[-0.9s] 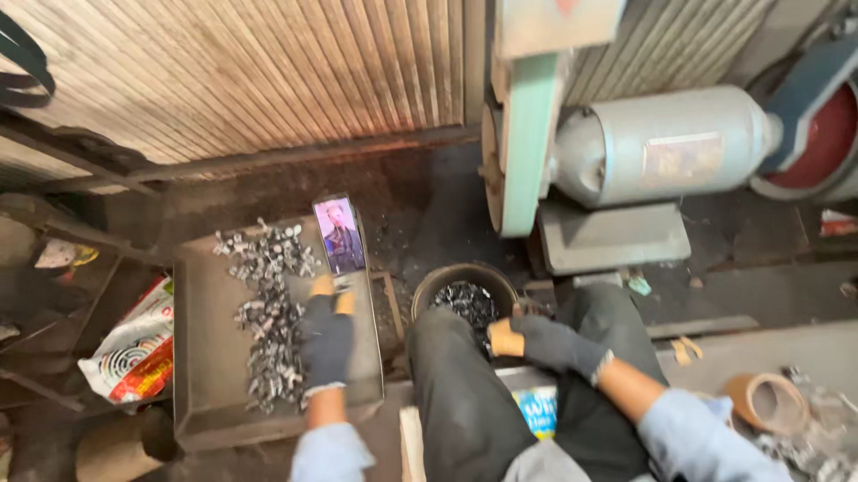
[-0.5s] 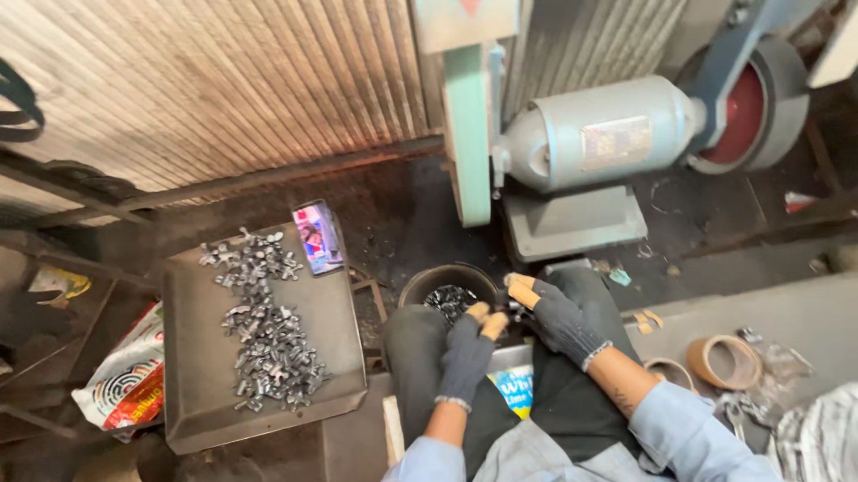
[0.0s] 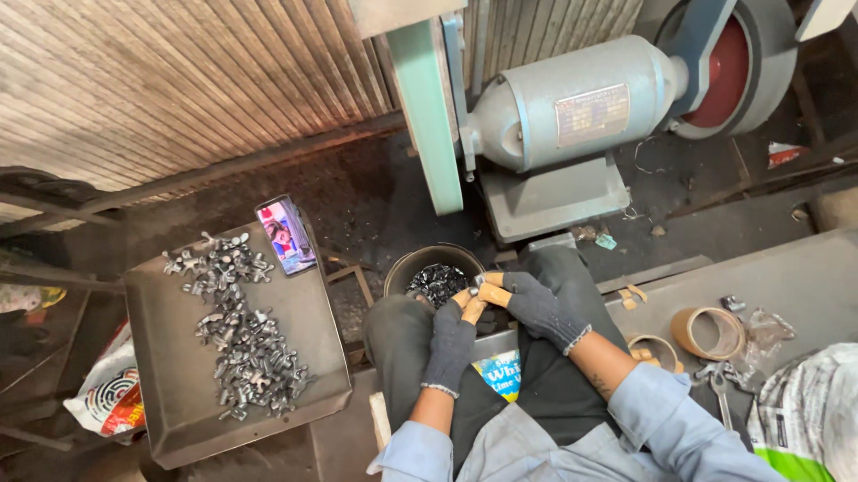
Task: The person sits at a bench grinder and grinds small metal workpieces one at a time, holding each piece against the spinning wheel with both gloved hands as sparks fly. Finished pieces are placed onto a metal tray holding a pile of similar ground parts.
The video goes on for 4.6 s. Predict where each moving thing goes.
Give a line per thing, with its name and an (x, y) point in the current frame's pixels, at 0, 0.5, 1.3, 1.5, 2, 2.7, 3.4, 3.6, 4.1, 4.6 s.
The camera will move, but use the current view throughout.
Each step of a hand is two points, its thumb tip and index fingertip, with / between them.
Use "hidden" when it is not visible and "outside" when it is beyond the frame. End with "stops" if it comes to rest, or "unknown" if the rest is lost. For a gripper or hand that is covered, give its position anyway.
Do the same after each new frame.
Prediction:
right hand: (484, 292)/(477, 294) (479, 286)/(471, 288) (479, 286)/(473, 282) stops

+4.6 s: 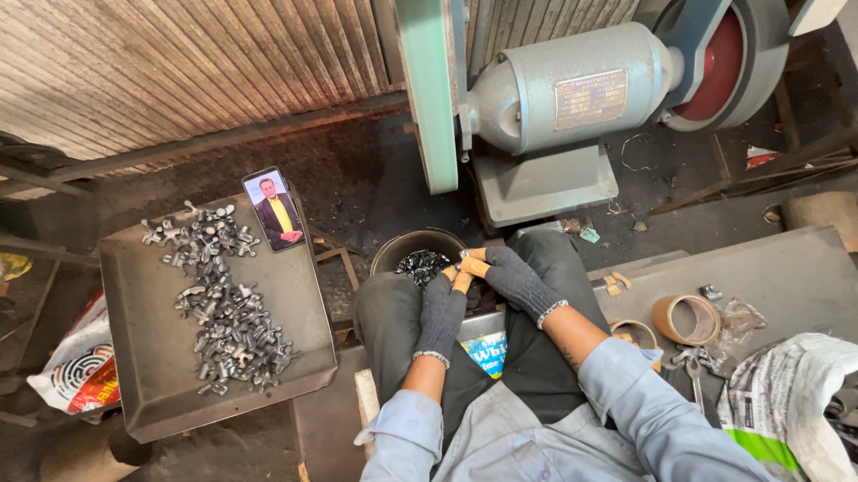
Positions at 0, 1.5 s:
small metal workpiece: (464, 253) (444, 215)
left hand: (466, 274)/(465, 267) (443, 229)/(444, 223)
right hand: (467, 263)/(462, 261) (452, 218)/(449, 218)

